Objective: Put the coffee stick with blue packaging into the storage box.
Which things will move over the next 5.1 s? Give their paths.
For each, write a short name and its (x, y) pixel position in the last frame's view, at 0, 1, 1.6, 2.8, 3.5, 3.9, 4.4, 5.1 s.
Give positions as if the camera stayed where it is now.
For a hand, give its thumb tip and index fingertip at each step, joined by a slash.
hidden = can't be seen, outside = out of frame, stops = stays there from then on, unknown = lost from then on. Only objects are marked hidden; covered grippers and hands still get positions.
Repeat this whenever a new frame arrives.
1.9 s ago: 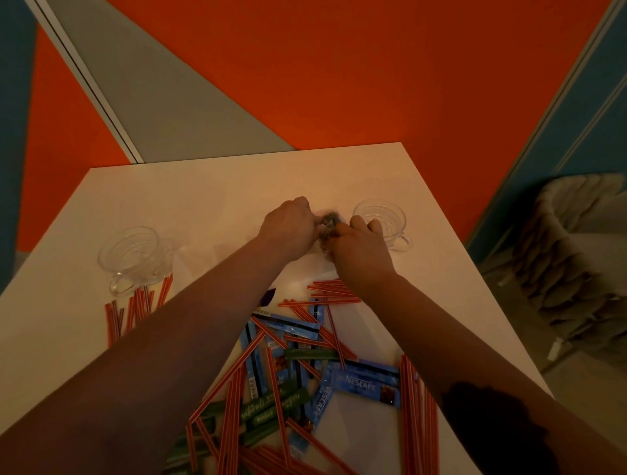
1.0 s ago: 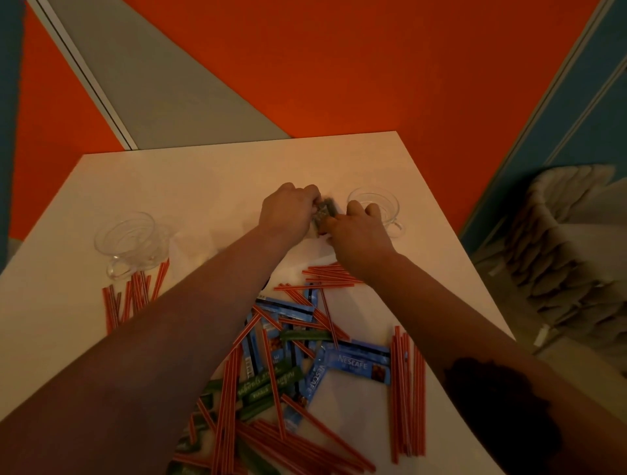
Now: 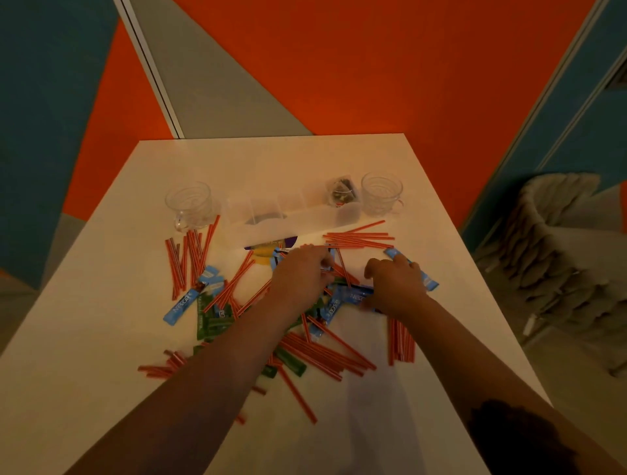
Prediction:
bunch of blue coffee sticks: (351, 295) (343, 274) (336, 272) (299, 271) (278, 277) (272, 289) (269, 293) (278, 247)
blue coffee stick: (411, 269) (411, 269) (411, 269) (368, 263) (314, 300) (304, 302) (310, 286) (319, 263)
left hand: (330, 273)/(332, 263) (334, 274)/(324, 284) (318, 242)/(332, 247) (294, 238)/(304, 251) (277, 248)/(288, 251) (273, 260)/(274, 260) (278, 266)/(274, 267) (277, 218)/(283, 217)
right hand: (357, 301)/(368, 271) (347, 286)/(364, 278) (327, 270)/(345, 268) (362, 249)/(367, 242) (319, 282)/(321, 284) (291, 296)/(310, 288) (294, 286)/(315, 266) (311, 257)/(316, 257)

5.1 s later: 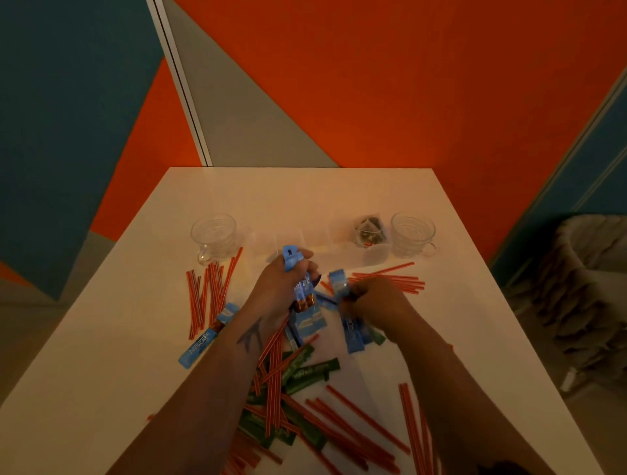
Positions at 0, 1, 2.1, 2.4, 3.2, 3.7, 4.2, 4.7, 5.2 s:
bunch of blue coffee sticks: (303, 290) (337, 220) (344, 226) (338, 226) stops
blue coffee stick: (346, 310) (349, 226) stops
blue coffee stick: (326, 300) (326, 300) (326, 300) (326, 300) hidden hidden (297, 284) (216, 295) (213, 308)
blue coffee stick: hidden (353, 324) (353, 324) (353, 324) (353, 324) (365, 322) (361, 325) (355, 299) (315, 337)
left hand: (304, 261)/(311, 259) (341, 201)/(344, 197) (346, 215)/(347, 206) (342, 281)/(343, 282) (327, 308)/(337, 302) (305, 298)/(332, 301) (284, 288)/(298, 276) (228, 321)/(210, 309) (219, 331)/(201, 322)
right hand: (338, 305)/(343, 303) (345, 224)/(349, 218) (368, 239)/(365, 233) (366, 282)/(368, 289) (356, 288)/(366, 293) (355, 295)/(368, 289) (351, 300)/(362, 296) (336, 283)/(345, 281) (280, 315)/(300, 314)

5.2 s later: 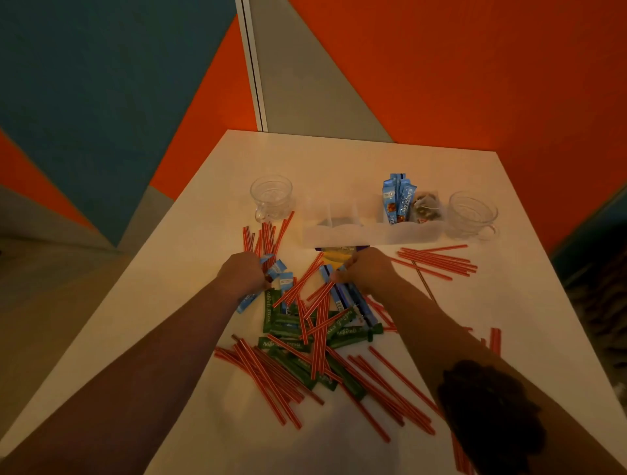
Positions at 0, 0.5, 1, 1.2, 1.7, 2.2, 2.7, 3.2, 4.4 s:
blue coffee stick: (266, 262) (278, 249) (319, 229) (343, 204) (389, 178) (398, 192) (402, 194) (399, 198) hidden
blue coffee stick: (361, 302) (350, 316) (358, 284) (371, 247) (419, 168) (407, 198) (406, 201) (406, 201) hidden
blue coffee stick: (259, 287) (272, 264) (317, 235) (342, 212) (385, 177) (394, 190) (399, 176) (410, 186) (397, 199)
blue coffee stick: (337, 290) (334, 282) (348, 264) (376, 259) (415, 182) (409, 201) (408, 205) (408, 205) hidden
left hand: (270, 284)/(254, 273) (278, 265)/(275, 265) (324, 215)/(320, 221) (344, 193)/(344, 198) (390, 171)/(390, 169) (395, 198)/(396, 203) (402, 180)/(396, 173) (380, 178)/(378, 165) (290, 278)/(289, 274)
right hand: (329, 276)/(349, 277) (337, 287)/(346, 282) (341, 267)/(349, 269) (365, 241)/(378, 247) (416, 169)/(421, 173) (409, 202)/(417, 186) (409, 156)/(412, 158) (418, 169)/(414, 171) (400, 196)/(411, 178)

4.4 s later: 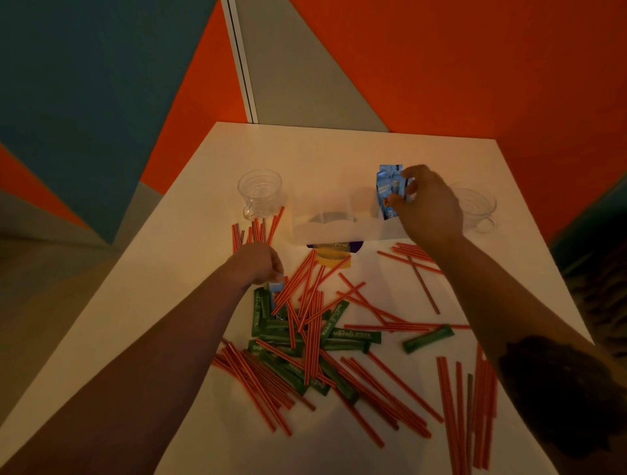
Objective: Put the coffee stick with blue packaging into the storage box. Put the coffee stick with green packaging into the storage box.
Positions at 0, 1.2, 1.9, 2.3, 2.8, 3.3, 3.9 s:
blue coffee stick: (391, 193) (404, 198) stops
blue coffee stick: (276, 290) (403, 187) (404, 196) (382, 197) stops
bunch of green coffee sticks: (350, 340) (350, 340) (350, 340) (350, 340) (356, 336) (359, 287) (292, 282)
green coffee stick: (428, 339) (428, 339) (428, 339) (427, 345) (424, 350) (401, 313) (333, 363)
left hand: (280, 277)/(280, 273) (392, 169)/(405, 169) (404, 199)/(410, 183) (368, 324)/(376, 301) (357, 346)/(362, 328) (375, 292)/(375, 282) (310, 290)/(307, 282)
right hand: (393, 190)/(405, 170) (432, 190)/(437, 179) (420, 265)/(417, 253) (426, 345)/(417, 326) (422, 346)/(419, 337) (401, 313)/(402, 305) (323, 362)/(335, 363)

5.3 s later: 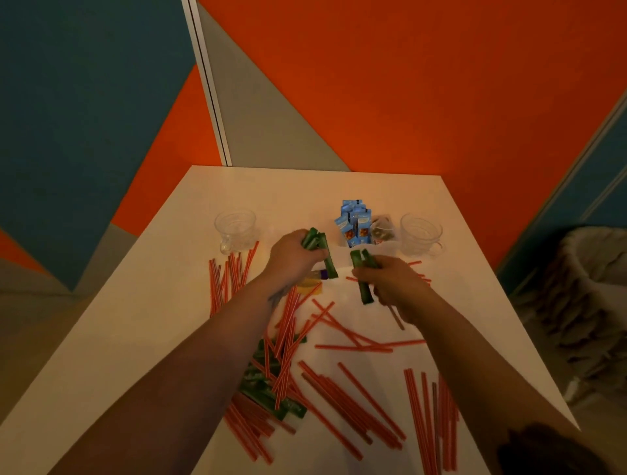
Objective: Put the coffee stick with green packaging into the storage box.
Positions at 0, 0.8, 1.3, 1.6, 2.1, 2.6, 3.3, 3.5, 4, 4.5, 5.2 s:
bunch of green coffee sticks: (318, 251) (318, 218) (327, 227) (328, 227) (328, 224) (325, 224) (312, 199) (319, 200) (324, 218) (330, 223) (327, 234)
green coffee stick: (362, 276) (343, 241) (350, 224) (346, 222) (339, 227) (336, 226) (336, 233) stops
left hand: (328, 248)/(321, 246) (319, 214)/(313, 216) (326, 223)/(323, 216) (325, 222)/(321, 222) (328, 220)/(322, 213) (323, 214)/(320, 214) (314, 191)/(318, 199) (320, 194)/(330, 200) (331, 211)/(328, 208) (338, 220)/(327, 215) (307, 217)/(301, 207)
right hand: (352, 271)/(353, 272) (336, 237)/(337, 238) (344, 219)/(349, 209) (340, 211)/(343, 218) (334, 225)/(337, 212) (345, 219)/(340, 218) (343, 185)/(332, 202) (341, 201)/(335, 206) (340, 218)/(338, 220) (336, 226)/(334, 215) (334, 224)/(330, 212)

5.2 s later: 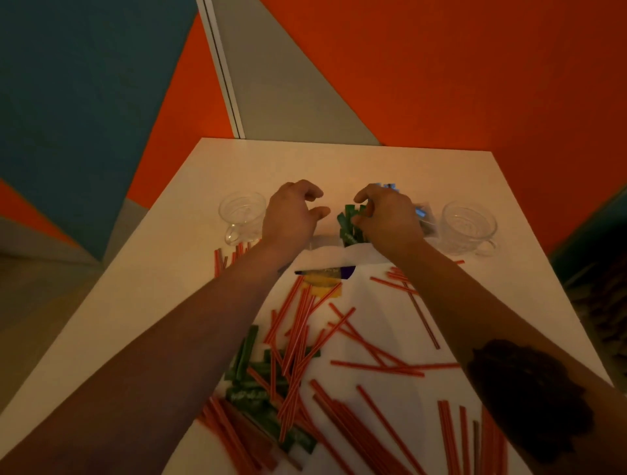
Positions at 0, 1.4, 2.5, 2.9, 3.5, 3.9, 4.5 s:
bunch of green coffee sticks: (243, 354) (236, 338) (227, 325) (222, 316) (276, 231) (345, 196) (356, 208)
green coffee stick: hidden (254, 372) (252, 369) (248, 367) (271, 317) (377, 204) (370, 211)
left hand: (326, 206)/(318, 192) (243, 324)/(235, 326) (237, 328)/(240, 337) (232, 304)/(242, 302) (280, 221)/(288, 216) (345, 186)/(354, 180) (363, 198)/(361, 195)
right hand: (358, 215)/(355, 200) (263, 376)/(252, 353) (258, 368)/(241, 347) (254, 370)/(245, 358) (275, 297)/(260, 285) (391, 191)/(380, 179) (379, 197)/(372, 186)

